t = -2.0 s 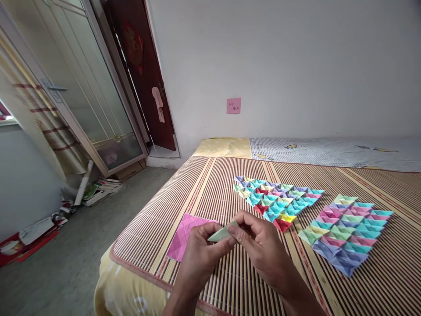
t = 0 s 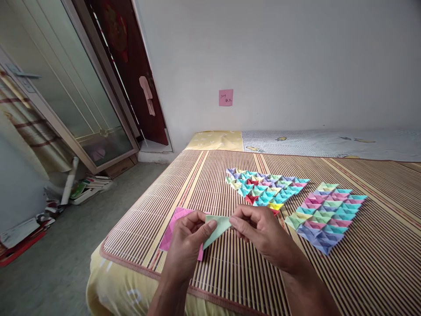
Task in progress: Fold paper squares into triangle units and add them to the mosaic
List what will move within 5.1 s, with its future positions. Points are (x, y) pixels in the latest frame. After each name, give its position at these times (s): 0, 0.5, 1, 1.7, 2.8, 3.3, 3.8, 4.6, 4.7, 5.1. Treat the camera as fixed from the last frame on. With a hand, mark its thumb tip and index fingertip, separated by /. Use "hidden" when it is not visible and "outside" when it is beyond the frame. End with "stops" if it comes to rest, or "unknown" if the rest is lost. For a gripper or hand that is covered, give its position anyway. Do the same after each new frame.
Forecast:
light green origami paper: (218, 227) (216, 222) (210, 213) (218, 215) (217, 213) (216, 216) (222, 222) (222, 229) (223, 229) (225, 225)
left hand: (218, 222)/(214, 225) (214, 213)/(211, 221) (206, 209)/(202, 211) (214, 211)/(212, 208) (213, 215)/(212, 211) (216, 217)/(212, 216) (219, 213)/(221, 220) (223, 218)/(227, 230) (224, 218)/(227, 232) (231, 225)/(229, 236)
right hand: (228, 217)/(237, 232) (216, 218)/(221, 228) (212, 231)/(222, 242) (222, 214)/(223, 218) (225, 211)/(216, 208) (229, 215)/(220, 213) (227, 208)/(223, 219) (224, 211)/(222, 223) (223, 212)/(222, 225) (229, 204)/(230, 222)

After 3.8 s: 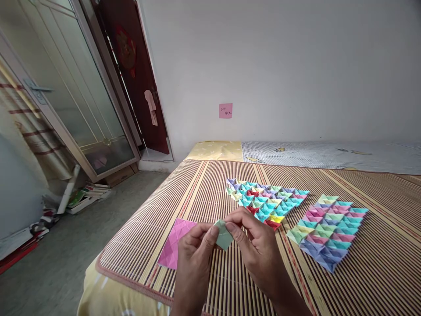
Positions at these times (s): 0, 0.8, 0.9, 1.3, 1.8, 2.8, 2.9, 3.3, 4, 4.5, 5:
light green origami paper: (224, 235) (224, 243) (224, 243) (226, 239) (235, 242) (229, 239) (229, 241) (229, 244) (228, 241) (237, 226) (224, 222)
left hand: (220, 226)/(222, 233) (225, 231)/(228, 244) (225, 231)/(228, 246) (232, 239)/(230, 250) (231, 235)/(235, 252) (226, 231)/(226, 234) (225, 230)/(227, 235) (223, 227)/(224, 232) (222, 225)/(221, 235) (231, 233)/(233, 228) (217, 230)/(220, 221)
right hand: (228, 220)/(224, 233) (225, 224)/(223, 237) (224, 225)/(223, 239) (230, 217)/(231, 235) (230, 217)/(235, 236) (231, 222)/(237, 242) (231, 222)/(237, 243) (224, 230)/(233, 243) (222, 239)/(233, 247) (234, 218)/(236, 229) (235, 220)/(230, 207)

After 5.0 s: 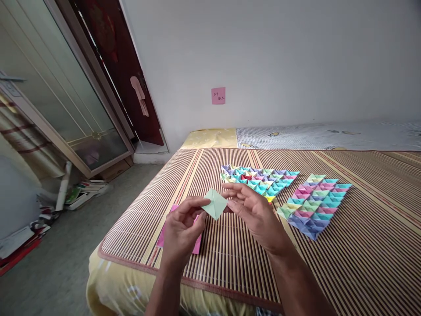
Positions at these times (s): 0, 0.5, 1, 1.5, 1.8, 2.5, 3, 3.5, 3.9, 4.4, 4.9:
light green origami paper: (215, 204) (214, 204) (215, 207) (216, 211) (217, 213) (219, 217) (225, 219) (225, 226) (217, 218) (223, 222) (212, 199)
left hand: (209, 211)/(211, 203) (208, 212)/(210, 204) (212, 212)/(213, 208) (211, 205)/(210, 210) (212, 206)/(210, 212) (217, 209)/(208, 209) (225, 211)/(224, 221) (225, 214)/(223, 222) (216, 210)/(214, 215) (217, 212)/(216, 219) (209, 206)/(206, 210)
right hand: (225, 201)/(220, 190) (224, 208)/(219, 203) (225, 202)/(222, 209) (220, 202)/(224, 212) (220, 202)/(224, 214) (218, 204)/(218, 211) (224, 201)/(227, 212) (220, 205)/(224, 216) (219, 209)/(226, 222) (221, 206)/(227, 217) (214, 206)/(217, 216)

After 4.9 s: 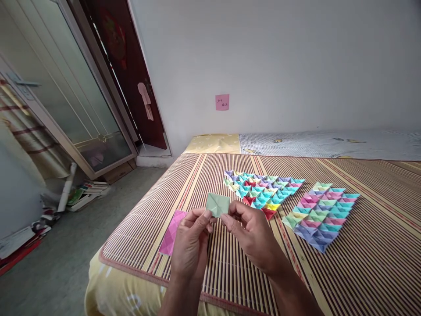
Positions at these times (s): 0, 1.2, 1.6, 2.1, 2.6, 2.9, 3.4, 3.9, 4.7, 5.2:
light green origami paper: (218, 205) (216, 206) (216, 206) (217, 207) (221, 210) (223, 212) (222, 214) (223, 217) (212, 216) (214, 219)
left hand: (215, 212)/(211, 217) (209, 212)/(210, 208) (210, 215)/(208, 201) (212, 214)/(212, 201) (217, 218)/(221, 206) (219, 220)/(224, 209) (219, 219)/(222, 212) (227, 219)/(227, 223) (214, 216)/(214, 222) (220, 218)/(220, 226)
right hand: (220, 213)/(223, 223) (226, 210)/(222, 215) (227, 212)/(224, 217) (227, 213)/(222, 217) (230, 210)/(226, 213) (230, 212)/(229, 216) (228, 212)/(229, 211) (230, 208)/(230, 216) (220, 213)/(218, 223) (221, 212)/(222, 227)

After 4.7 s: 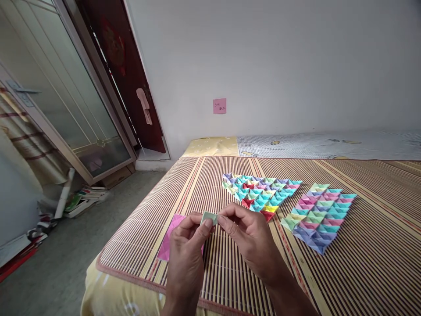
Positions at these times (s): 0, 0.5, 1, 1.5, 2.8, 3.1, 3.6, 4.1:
light green origami paper: (209, 219) (211, 223) (224, 282) outside hidden hidden outside hidden
left hand: (211, 220)/(211, 225) (217, 222)/(218, 229) (224, 268)/(221, 290) outside unknown
right hand: (217, 216)/(215, 226) (218, 216)/(219, 231) (228, 262)/(243, 289) outside unknown

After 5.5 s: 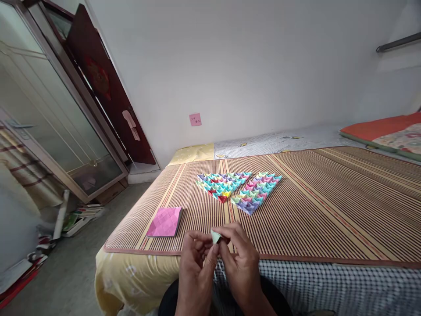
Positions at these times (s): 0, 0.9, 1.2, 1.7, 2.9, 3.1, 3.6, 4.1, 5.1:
light green origami paper: (216, 237) (212, 238) (213, 241) (214, 237) (212, 243) (215, 242) (212, 254) (205, 246) (207, 248)
left hand: (220, 245)/(210, 244) (215, 244)/(206, 238) (218, 244)/(209, 234) (214, 240)/(215, 257) (211, 242)/(210, 258) (215, 245)/(215, 250) (207, 255)/(208, 250) (197, 249)/(200, 248) (203, 248)/(203, 248)
right hand: (223, 237)/(213, 232) (220, 242)/(215, 234) (217, 233)/(214, 237) (218, 228)/(218, 233) (212, 232)/(217, 249) (215, 229)/(220, 245) (206, 236)/(212, 251) (207, 251)/(206, 246) (211, 246)/(213, 253)

